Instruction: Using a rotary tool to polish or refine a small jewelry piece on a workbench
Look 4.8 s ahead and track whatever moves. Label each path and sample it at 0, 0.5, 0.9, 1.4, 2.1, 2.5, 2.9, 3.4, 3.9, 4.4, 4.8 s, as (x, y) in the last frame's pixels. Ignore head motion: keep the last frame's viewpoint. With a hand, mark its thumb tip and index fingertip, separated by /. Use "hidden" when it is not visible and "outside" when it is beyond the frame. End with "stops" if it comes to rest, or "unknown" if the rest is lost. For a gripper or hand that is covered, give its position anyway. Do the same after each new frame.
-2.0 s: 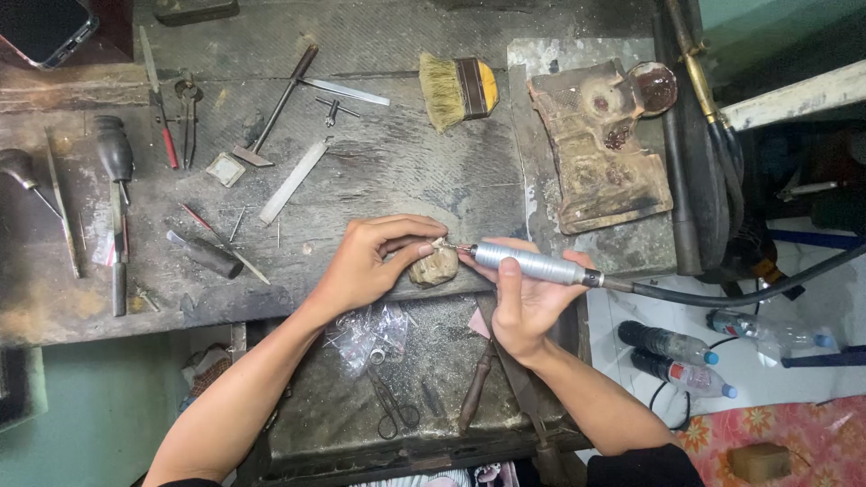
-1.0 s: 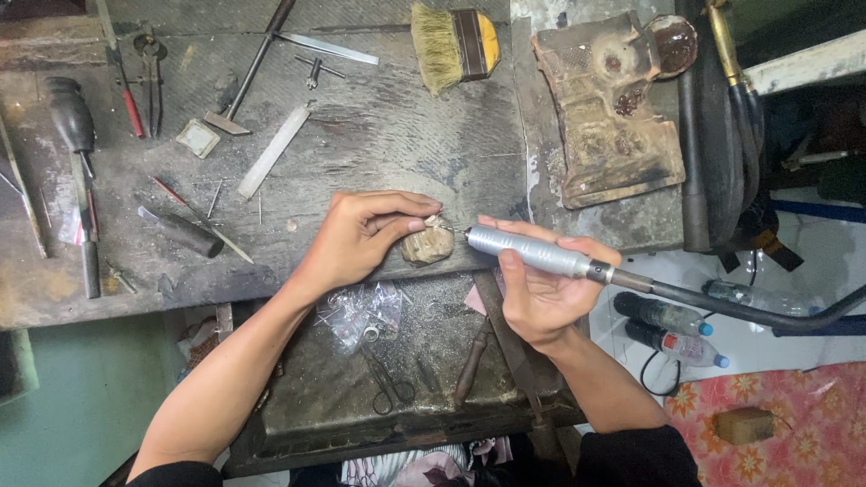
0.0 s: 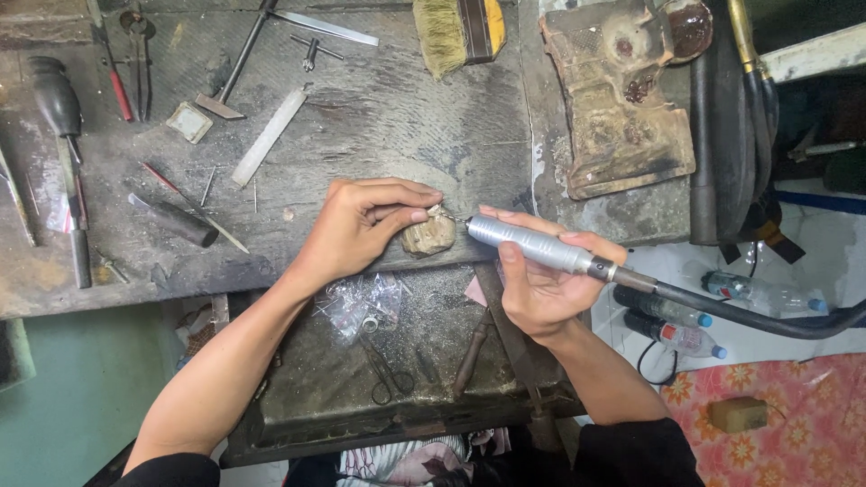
silver rotary tool handpiece: (530, 245) (526, 246) (526, 241) (523, 242) (521, 243) (519, 245) (518, 246) (561, 265) (574, 236) (533, 255) (539, 242)
right hand: (501, 241)/(562, 242) (492, 239)/(557, 240) (474, 228)/(509, 215) (478, 232)/(494, 212) (475, 229)/(489, 211) (470, 232)/(488, 213) (469, 230)/(486, 213) (522, 247)/(545, 228) (554, 238)/(582, 219) (488, 247)/(528, 239) (508, 241)/(539, 227)

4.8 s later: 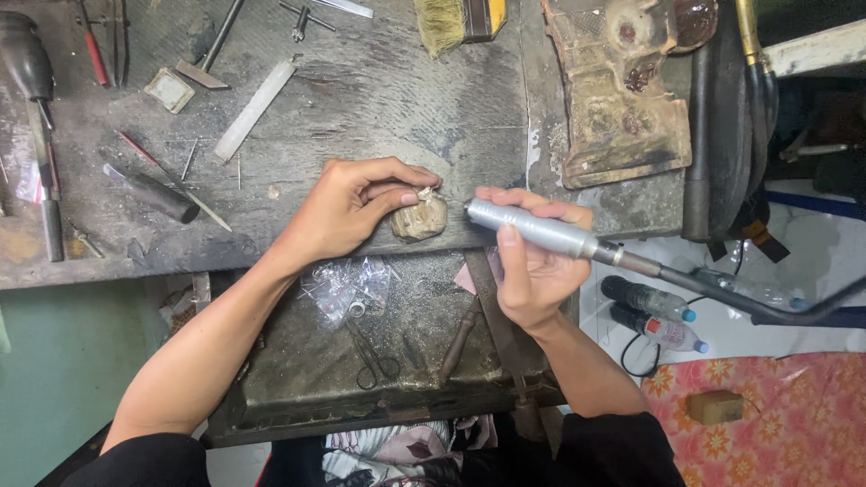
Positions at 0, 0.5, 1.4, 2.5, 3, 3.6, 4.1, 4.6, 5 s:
silver rotary tool handpiece: (532, 229) (521, 239) (511, 231) (515, 235) (562, 217) (531, 224) (520, 222) stops
right hand: (500, 226)/(532, 213) (485, 230)/(518, 223) (467, 222)/(502, 212) (472, 222)/(502, 207) (531, 217)/(601, 196) (502, 220)/(551, 216) (486, 214)/(533, 212) (470, 210)/(518, 200) (472, 209)/(522, 200)

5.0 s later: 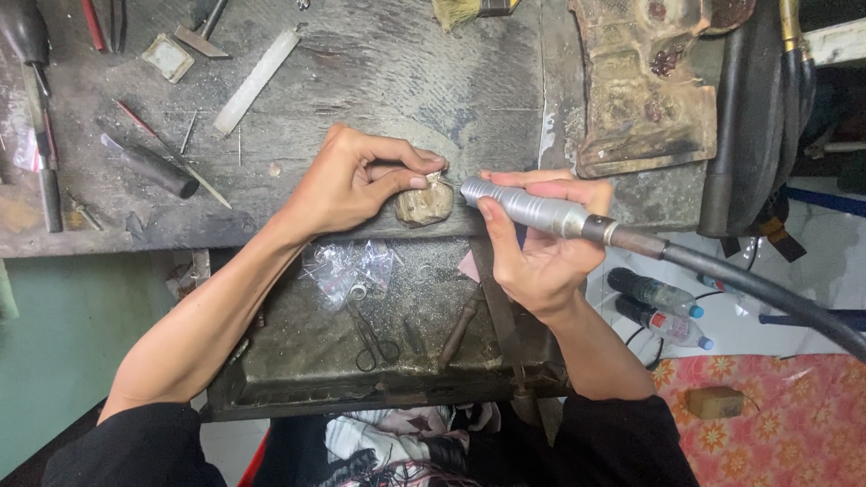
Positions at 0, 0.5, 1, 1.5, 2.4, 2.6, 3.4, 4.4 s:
silver rotary tool handpiece: (525, 207) (543, 215) (543, 220) (531, 216) (513, 220) (518, 220) (565, 218) (531, 223)
right hand: (480, 195)/(533, 187) (508, 204)/(559, 194) (507, 212)/(563, 210) (489, 205)/(549, 207) (465, 208)/(517, 198) (466, 204)/(526, 192) (548, 216)/(600, 213) (510, 217)/(547, 221)

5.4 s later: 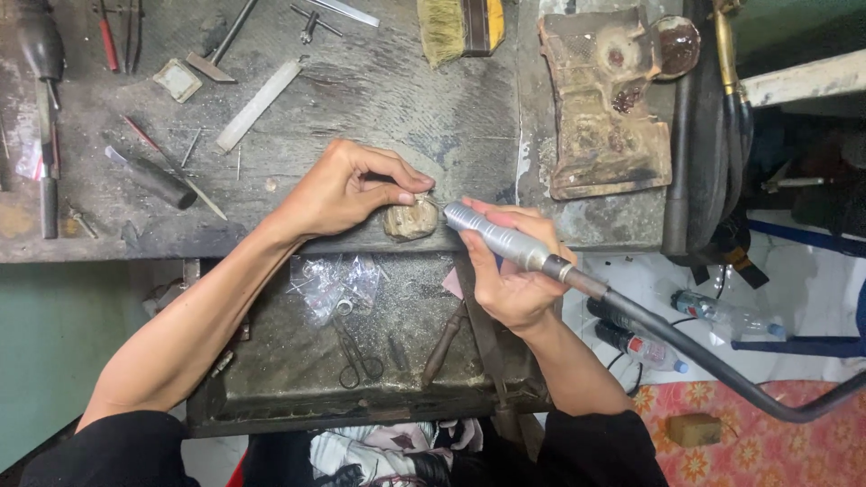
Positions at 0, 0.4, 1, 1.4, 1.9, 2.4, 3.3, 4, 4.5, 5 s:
silver rotary tool handpiece: (498, 237) (498, 238) (538, 245) (532, 239) (531, 235) (529, 233) (526, 237) (511, 235) (486, 260) (510, 243)
small silver ring: (421, 196) (420, 197) (423, 194) (420, 190) (418, 186) (413, 182) (381, 165) stops
flat whitish sharpening stick: (258, 106) (258, 106) (258, 106) (258, 106) (258, 106) (258, 106) (263, 102) (344, 226) (379, 230) (266, 129)
left hand: (417, 200)/(424, 193) (418, 200)/(425, 193) (415, 196)/(428, 189) (415, 195)/(433, 180) (411, 193)/(422, 175) (408, 190)/(417, 167) (255, 145)/(237, 123) (383, 273)/(356, 221) (384, 260)/(380, 222) (301, 153)/(298, 124)
right hand: (462, 225)/(508, 214) (462, 228)/(507, 216) (508, 235)/(542, 235) (510, 229)/(542, 234) (513, 228)/(543, 230) (510, 226)/(540, 228) (504, 229)/(531, 226) (490, 229)/(520, 226) (465, 263)/(490, 252) (494, 239)/(522, 231)

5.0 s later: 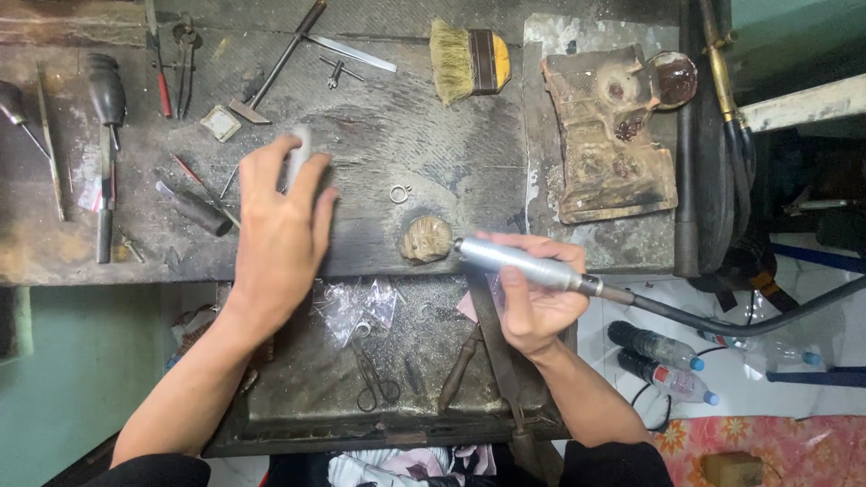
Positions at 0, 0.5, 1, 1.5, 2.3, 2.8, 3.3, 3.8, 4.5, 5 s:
silver rotary tool handpiece: (518, 264) (542, 244) (520, 254) (515, 252) (512, 251) (514, 251) (542, 261) (547, 256) (544, 251) (543, 250)
small silver ring: (399, 193) (434, 213) (438, 217) (437, 219) (437, 220) (438, 221) (436, 219) (433, 214) (430, 209) (426, 195)
flat whitish sharpening stick: (295, 165) (252, 166) stops
left hand: (326, 185)/(323, 160) (424, 219)/(442, 200) (429, 222)/(438, 219) (431, 226)/(435, 222) (430, 227)/(435, 223) (433, 226)/(435, 222) (430, 224)/(439, 218) (430, 224)/(444, 196) (424, 221)/(436, 193) (417, 203)/(430, 176)
right hand: (503, 261)/(529, 252) (531, 242)/(566, 244) (498, 248)/(538, 250) (486, 244)/(525, 241) (476, 243)/(505, 235) (475, 243)/(503, 236) (515, 250)/(549, 245) (532, 247)/(578, 253) (529, 243)/(573, 248) (531, 243)/(573, 246)

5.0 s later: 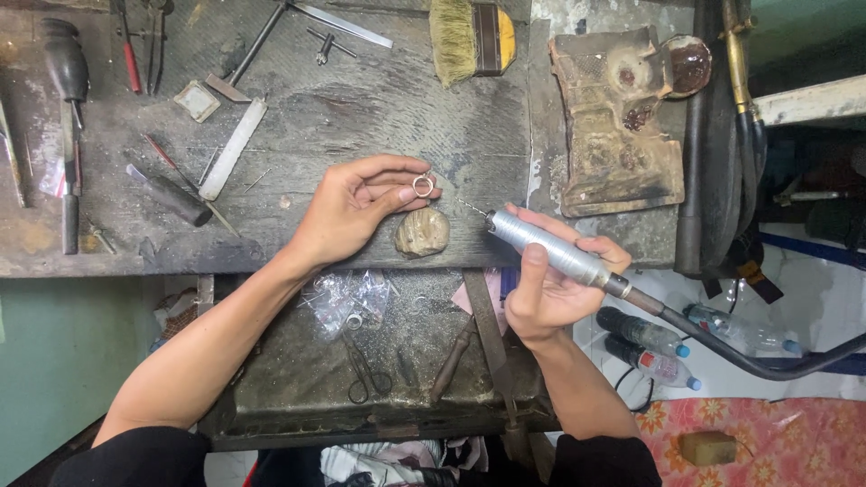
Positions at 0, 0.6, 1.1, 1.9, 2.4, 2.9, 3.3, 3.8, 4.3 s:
silver rotary tool handpiece: (548, 249) (548, 249) (537, 251) (528, 251) (523, 246) (522, 246) (521, 249) (522, 248) (563, 251)
small silver ring: (424, 185) (423, 184) (438, 207) stops
left hand: (414, 194)/(428, 165) (410, 186)/(429, 171) (426, 211)/(442, 195) (424, 216)/(431, 217) (425, 217)/(427, 219) (425, 216)/(429, 216) (426, 216)/(430, 216) (425, 218)/(432, 216) (425, 214)/(443, 199)
right hand: (536, 242)/(580, 246) (534, 241)/(579, 245) (518, 241)/(564, 247) (506, 239)/(552, 246) (492, 235)/(527, 231) (482, 237)/(514, 226) (480, 241)/(511, 228) (479, 239)/(513, 228) (543, 242)/(597, 243)

